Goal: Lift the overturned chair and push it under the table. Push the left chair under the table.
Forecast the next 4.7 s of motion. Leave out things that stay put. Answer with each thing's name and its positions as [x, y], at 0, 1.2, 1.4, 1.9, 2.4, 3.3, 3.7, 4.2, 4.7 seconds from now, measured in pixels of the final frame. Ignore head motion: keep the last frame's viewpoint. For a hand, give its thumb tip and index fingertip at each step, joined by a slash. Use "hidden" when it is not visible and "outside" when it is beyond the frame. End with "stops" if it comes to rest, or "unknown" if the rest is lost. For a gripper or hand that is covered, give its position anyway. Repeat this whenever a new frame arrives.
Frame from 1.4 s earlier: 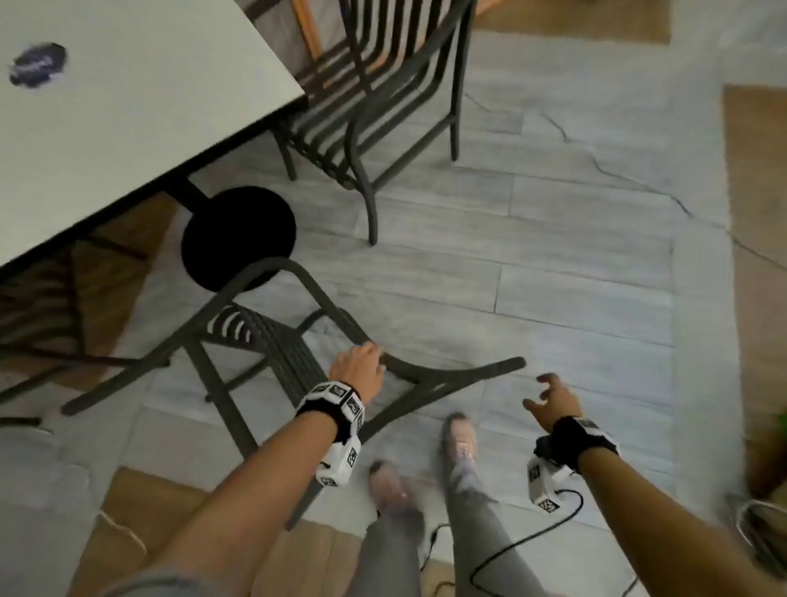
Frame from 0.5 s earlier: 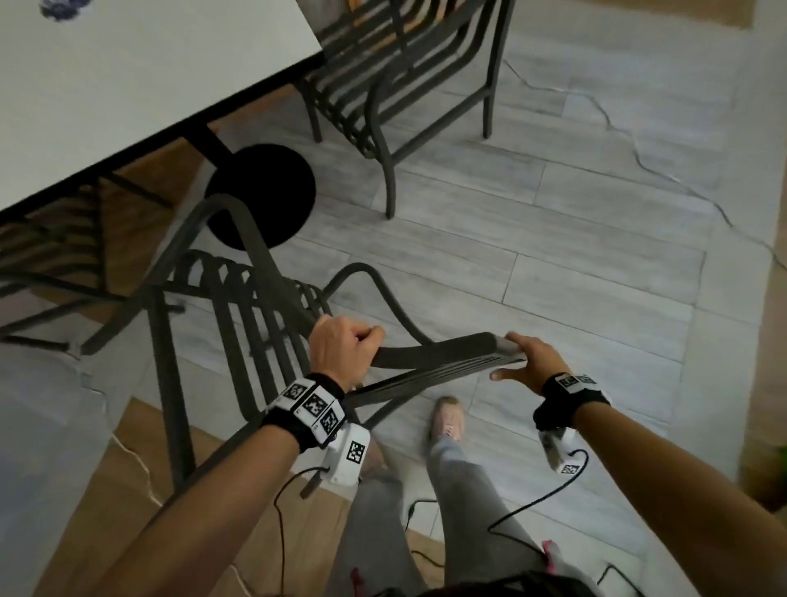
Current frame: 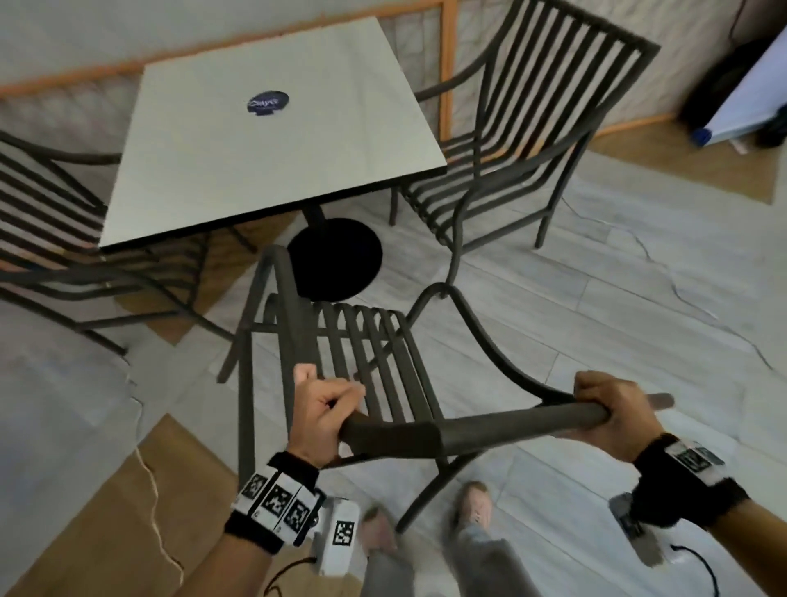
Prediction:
dark slatted metal armchair: [375, 382] [305, 409] [307, 404] [312, 381] [309, 299] [313, 304] stops
dark slatted metal armchair: [86, 252] [86, 252] [86, 252] [86, 252] [86, 252] [86, 252] [86, 252] [53, 244] [48, 233]
left hand: [359, 383]/[350, 423] [131, 523]/[152, 491] [142, 522]/[162, 497] [176, 488]/[197, 462] [173, 355]/[190, 356] [130, 347]/[134, 315] [22, 310]/[34, 293] [20, 285]/[35, 264] [19, 292]/[34, 278]
right hand: [549, 419]/[575, 423] [302, 521]/[311, 504] [319, 503]/[323, 480] [384, 450]/[379, 431] [335, 328]/[359, 320] [171, 259]/[182, 252] [5, 258]/[10, 250] [75, 281]/[76, 264] [117, 271]/[120, 263]

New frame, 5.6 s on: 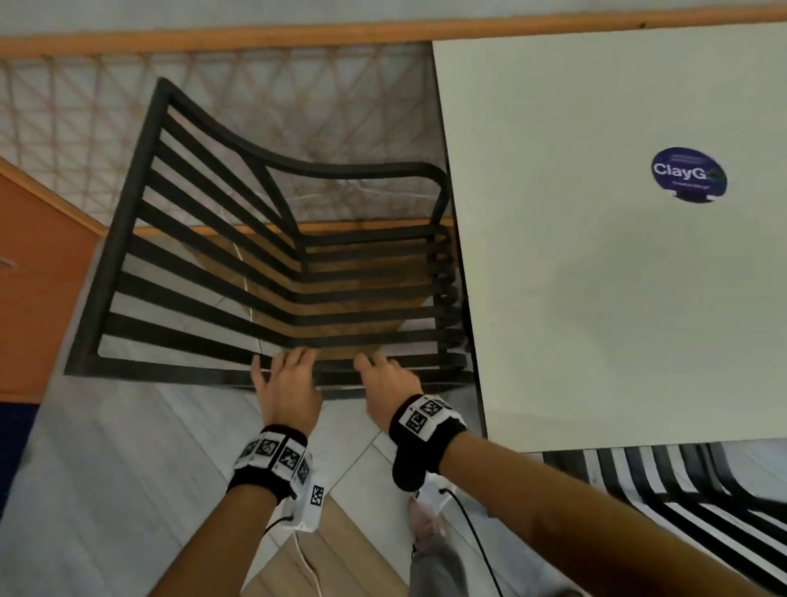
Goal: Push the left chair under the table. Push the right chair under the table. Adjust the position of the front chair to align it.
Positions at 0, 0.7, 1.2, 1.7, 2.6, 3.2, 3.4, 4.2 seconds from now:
dark slatted metal armchair: [670, 499] [670, 499] [670, 499] [670, 499] [670, 499] [670, 499] [670, 499] [676, 474]
dark slatted metal armchair: [283, 277] [463, 371] stops
left hand: [313, 397]/[316, 361] outside outside outside outside outside outside outside
right hand: [373, 398]/[360, 366] outside outside outside outside outside outside outside

